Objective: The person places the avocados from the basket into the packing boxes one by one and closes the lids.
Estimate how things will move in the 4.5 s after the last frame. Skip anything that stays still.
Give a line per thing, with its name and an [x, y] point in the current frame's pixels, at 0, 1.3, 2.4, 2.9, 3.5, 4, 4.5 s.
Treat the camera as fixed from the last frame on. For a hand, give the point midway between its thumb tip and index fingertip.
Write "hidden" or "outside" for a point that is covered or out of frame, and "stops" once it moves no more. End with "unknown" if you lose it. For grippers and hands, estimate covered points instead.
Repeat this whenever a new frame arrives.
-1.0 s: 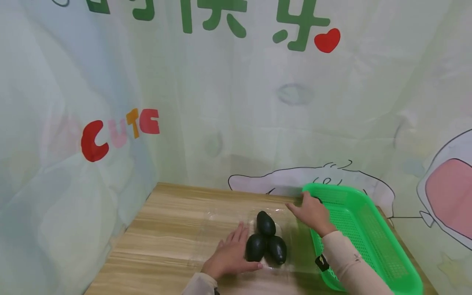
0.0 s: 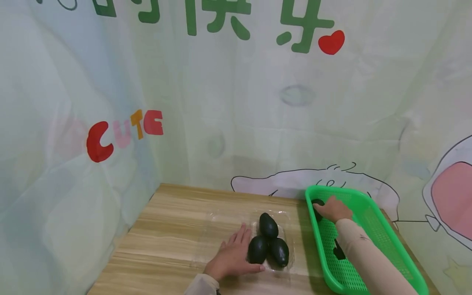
dark green avocado: [318, 206] [320, 208] [328, 207] [297, 211] [277, 227] stops
right hand: [311, 206] [312, 205] [316, 203] [288, 209] [269, 219] [273, 220] [277, 227]

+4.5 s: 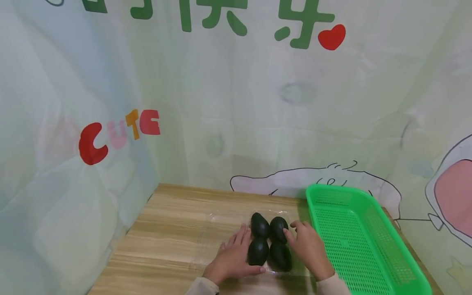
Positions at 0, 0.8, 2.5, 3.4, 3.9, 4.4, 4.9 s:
clear plastic clamshell box: [244, 242] [244, 242] [246, 243] [262, 239] [268, 240] stops
right hand: [277, 227] [275, 237] [276, 216] [276, 210] [280, 202] [278, 215] [277, 217]

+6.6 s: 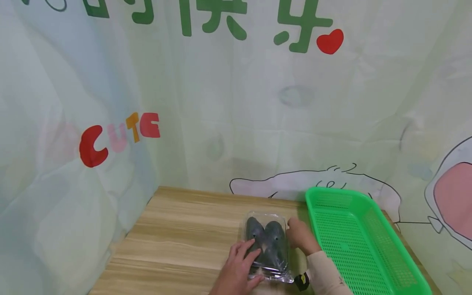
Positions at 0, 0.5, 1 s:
right hand: [280, 229] [280, 258] [279, 280]

